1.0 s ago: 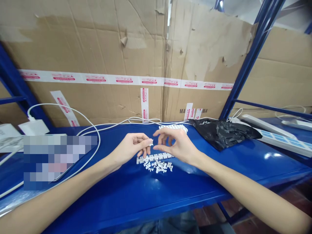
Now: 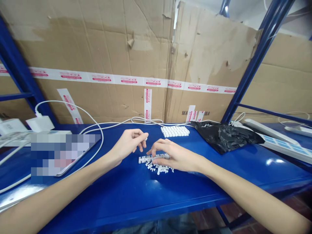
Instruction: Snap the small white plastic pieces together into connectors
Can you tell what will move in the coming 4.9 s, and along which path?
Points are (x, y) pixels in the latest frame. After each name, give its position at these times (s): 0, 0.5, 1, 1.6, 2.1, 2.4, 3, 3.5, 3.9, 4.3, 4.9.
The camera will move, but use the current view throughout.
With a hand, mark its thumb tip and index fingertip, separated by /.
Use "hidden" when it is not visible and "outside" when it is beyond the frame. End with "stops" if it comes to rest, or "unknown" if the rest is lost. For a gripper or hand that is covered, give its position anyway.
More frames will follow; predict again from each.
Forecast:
small white plastic connector: (146, 137) (146, 139) (154, 142) (186, 152) (185, 153) stops
small white plastic connector: hidden hidden hidden hidden hidden hidden hidden hidden (191, 137) (154, 147) (152, 146)
left hand: (150, 134)/(146, 142) (152, 136)/(147, 143) (157, 139)/(155, 148) (146, 136)/(138, 145) (147, 136)/(141, 144) (148, 137)/(142, 143) (146, 133)/(141, 142) (145, 133)/(138, 141) (147, 135)/(139, 143) (161, 140)/(156, 149) (159, 140)/(154, 147)
right hand: (153, 165)/(152, 158) (152, 165)/(151, 161) (154, 148)/(153, 140) (189, 157)/(185, 152) (186, 161)/(183, 154) (186, 160)/(184, 154) (186, 144)/(185, 139) (194, 137)/(189, 136) (193, 139)/(191, 138) (155, 150)/(156, 150) (156, 168)/(155, 160)

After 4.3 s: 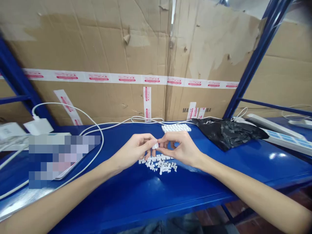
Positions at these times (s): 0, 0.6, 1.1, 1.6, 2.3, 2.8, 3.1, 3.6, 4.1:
small white plastic connector: (156, 146) (153, 146) (155, 145) (149, 138) (157, 148) (189, 145) (191, 147) (189, 152) (187, 152)
left hand: (162, 140)/(158, 149) (161, 140)/(155, 146) (163, 140)/(156, 150) (155, 133)/(151, 142) (163, 142)/(158, 152) (145, 136)/(137, 146) (142, 142)/(133, 148) (148, 148)/(138, 152) (148, 147)/(138, 153)
right hand: (157, 150)/(158, 150) (158, 169)/(157, 160) (158, 150)/(157, 146) (164, 162)/(162, 158) (160, 151)/(159, 146) (193, 147)/(191, 144) (197, 151)/(189, 144) (194, 158)/(191, 153) (194, 158)/(190, 152)

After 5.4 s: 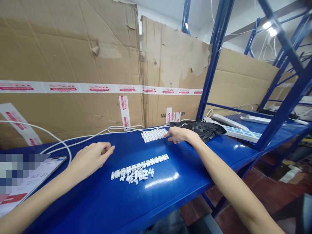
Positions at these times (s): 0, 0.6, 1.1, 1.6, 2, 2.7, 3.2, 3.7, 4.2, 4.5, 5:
small white plastic connector: hidden (165, 137) (166, 135) (164, 134) (169, 139) (135, 148) (132, 147) (133, 147) (133, 152) (136, 155) (136, 161)
left hand: (115, 148)/(103, 159) (117, 149)/(105, 161) (117, 151)/(105, 161) (116, 152)/(104, 162) (117, 153)/(105, 163) (133, 153)/(134, 148) (133, 148)/(134, 151) (133, 151)/(132, 152) (132, 157)/(129, 156) (135, 160)/(134, 160) (136, 166)/(133, 167)
right hand: (170, 141)/(165, 139) (170, 138)/(166, 137) (170, 139)/(167, 139) (171, 136)/(165, 134) (171, 137)/(169, 136) (132, 148)/(138, 144) (131, 150)/(129, 146) (130, 156)/(131, 150) (143, 176)/(143, 169) (133, 163)/(135, 157) (136, 170)/(136, 164)

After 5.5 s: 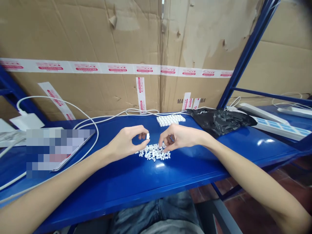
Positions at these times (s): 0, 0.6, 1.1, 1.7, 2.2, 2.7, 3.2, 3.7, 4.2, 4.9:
small white plastic connector: (148, 136) (159, 132) (190, 137) (187, 140) (185, 141) (184, 141) (187, 140) stops
small white plastic connector: hidden hidden hidden hidden hidden hidden hidden (179, 124) (156, 125) (150, 134)
left hand: (148, 139)/(147, 139) (152, 136)/(152, 129) (139, 125)/(136, 135) (141, 126)/(136, 135) (141, 126)/(136, 135) (140, 125)/(135, 135) (139, 123)/(134, 131) (140, 125)/(135, 131) (152, 135)/(152, 128) (151, 135)/(148, 137)
right hand: (165, 153)/(162, 149) (159, 135)/(163, 127) (191, 146)/(189, 136) (189, 147)/(187, 139) (188, 147)/(186, 140) (187, 146)/(184, 138) (184, 125)/(177, 121) (183, 127)/(179, 123) (158, 129)/(157, 127) (155, 137)/(154, 131)

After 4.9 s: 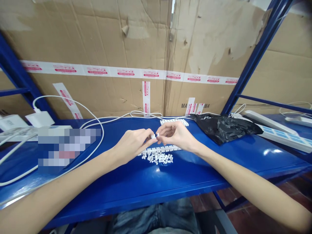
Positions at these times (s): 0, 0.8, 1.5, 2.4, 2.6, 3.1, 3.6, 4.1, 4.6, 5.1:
small white plastic connector: (154, 137) (152, 141) (149, 138) (194, 136) (194, 138) (195, 144) (192, 145) (189, 145) stops
left hand: (155, 139)/(151, 140) (156, 145)/(150, 142) (152, 139)/(147, 142) (139, 128)/(132, 134) (138, 134)/(131, 138) (141, 138)/(136, 138) (144, 139)/(138, 139) (141, 139)/(137, 140) (138, 139)/(134, 140) (131, 128)/(128, 131)
right hand: (159, 140)/(158, 135) (162, 159)/(160, 152) (168, 139)/(171, 139) (195, 137)/(194, 134) (197, 143)/(194, 137) (196, 153)/(193, 143) (196, 153)/(193, 144) (193, 152)/(191, 145) (188, 150)/(185, 141) (185, 130)/(177, 126)

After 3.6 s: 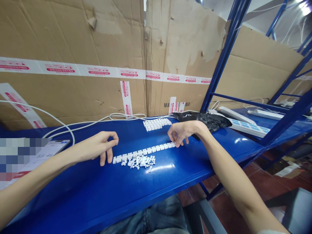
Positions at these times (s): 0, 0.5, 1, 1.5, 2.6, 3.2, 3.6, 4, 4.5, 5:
small white plastic connector: hidden hidden hidden hidden (132, 141) (127, 136) (130, 139) (124, 135) (131, 144) (145, 133)
left hand: (123, 144)/(117, 145) (120, 144)/(116, 145) (117, 145)/(112, 147) (108, 134)/(105, 137) (136, 138)/(135, 146) (130, 133)/(130, 138) (135, 136)/(134, 141) (130, 132)/(127, 140) (136, 143)/(134, 144) (132, 135)/(131, 145)
right hand: (177, 151)/(174, 143) (175, 151)/(173, 144) (170, 150)/(167, 140) (168, 129)/(160, 126) (135, 146)/(135, 142) (140, 167)/(139, 161) (134, 144)/(132, 135) (143, 141)/(143, 137) (148, 165)/(146, 157) (150, 138)/(147, 137)

